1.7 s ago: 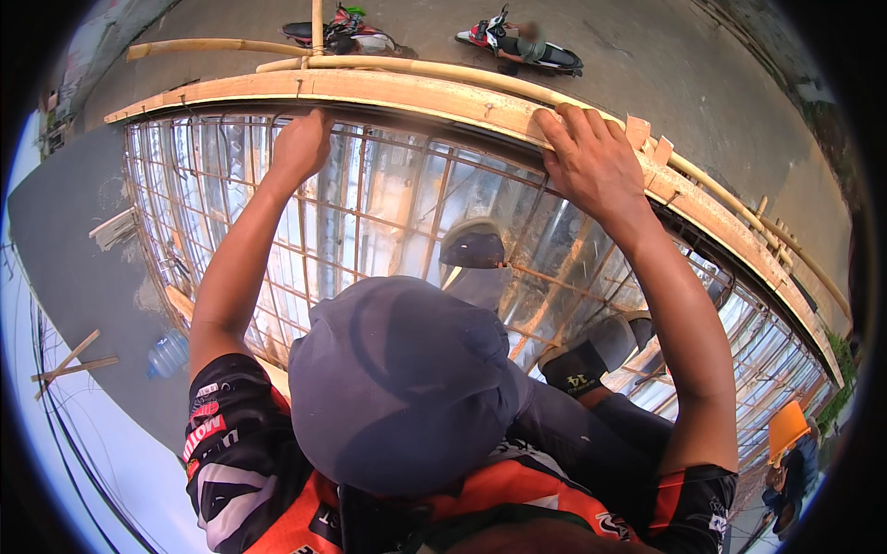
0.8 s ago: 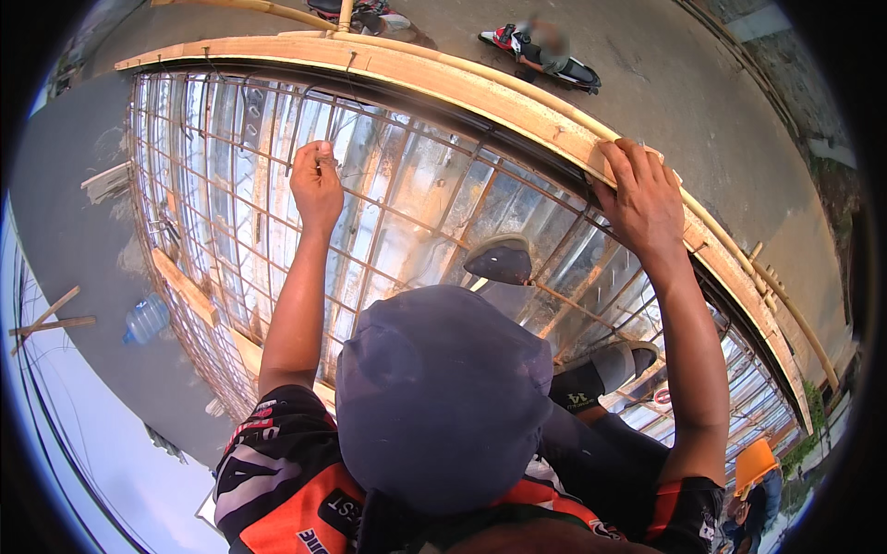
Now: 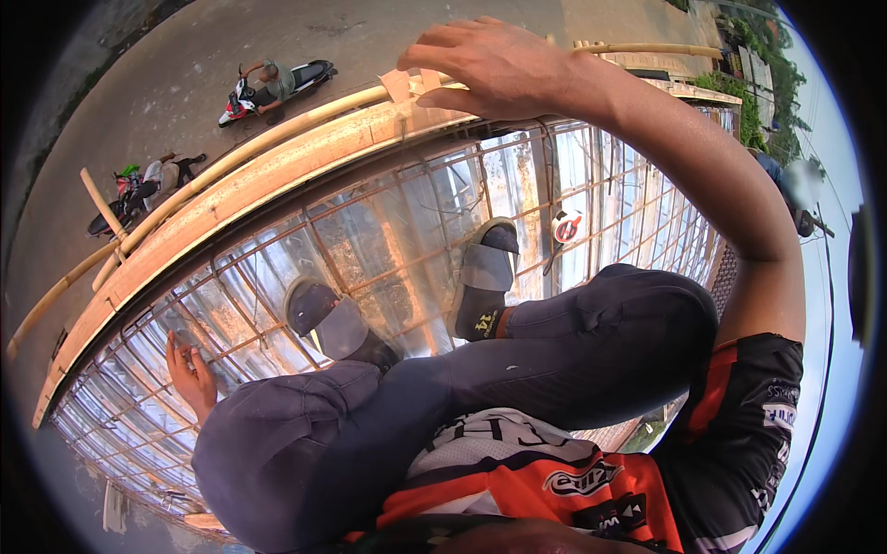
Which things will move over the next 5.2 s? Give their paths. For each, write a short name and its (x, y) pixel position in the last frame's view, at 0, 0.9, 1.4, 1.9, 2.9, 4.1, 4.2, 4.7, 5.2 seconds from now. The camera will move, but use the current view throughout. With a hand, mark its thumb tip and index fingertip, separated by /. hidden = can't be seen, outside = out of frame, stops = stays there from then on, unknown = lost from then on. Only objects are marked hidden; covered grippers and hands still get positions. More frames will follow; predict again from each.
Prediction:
white and red tape measure: (567, 226) (558, 236) (545, 92) (450, 76) (461, 68) (97, 306) (96, 299) (89, 302) (86, 308)
left hand: (189, 349)/(184, 340) (83, 309)/(82, 295) (766, 258)/(642, 213) (797, 222)/(678, 151) (219, 450)/(187, 433) unknown
right hand: (425, 100)/(406, 65) (553, 246)/(556, 220) (529, 99)/(534, 68) (428, 82)/(431, 52) (447, 65)/(445, 40) (106, 320)/(86, 310) (104, 314)/(85, 301) (112, 321)/(93, 300) (101, 322)/(80, 307)

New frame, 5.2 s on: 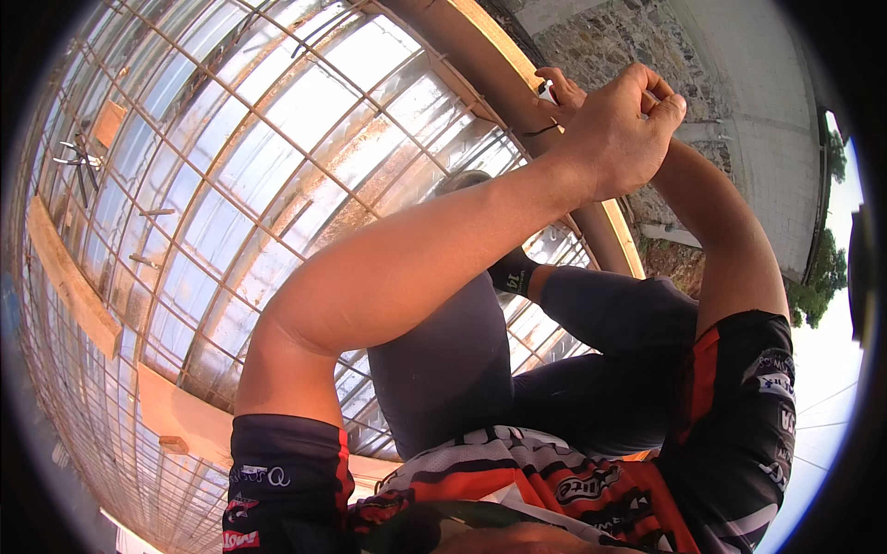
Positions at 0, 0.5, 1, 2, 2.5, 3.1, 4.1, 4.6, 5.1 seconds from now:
white and red tape measure: (550, 93) (323, 61) (174, 165) (239, 13) hidden hidden (228, 18) stops
left hand: (677, 101)/(656, 101) (307, 54)/(340, 74) (187, 157)/(181, 171) (243, 33)/(221, 21) outside outside outside outside outside
right hand: (534, 106)/(533, 71) (346, 145)/(294, 40) (451, 33)/(468, 14) (453, 47)/(468, 31) (438, 45)/(454, 31) (439, 35)/(459, 29) (444, 46)/(463, 54) (418, 34)/(431, 53) (418, 36)/(420, 49)

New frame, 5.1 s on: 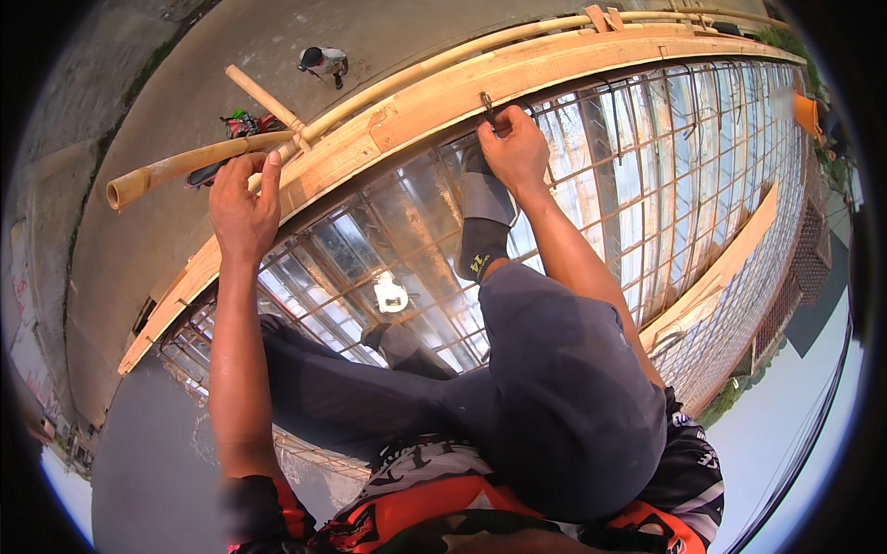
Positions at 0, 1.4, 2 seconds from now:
left hand: (275, 153)/(267, 161) (201, 214)/(207, 226) (204, 208)/(207, 221)
right hand: (486, 122)/(501, 126) (507, 123)/(506, 113) (503, 134)/(512, 113)

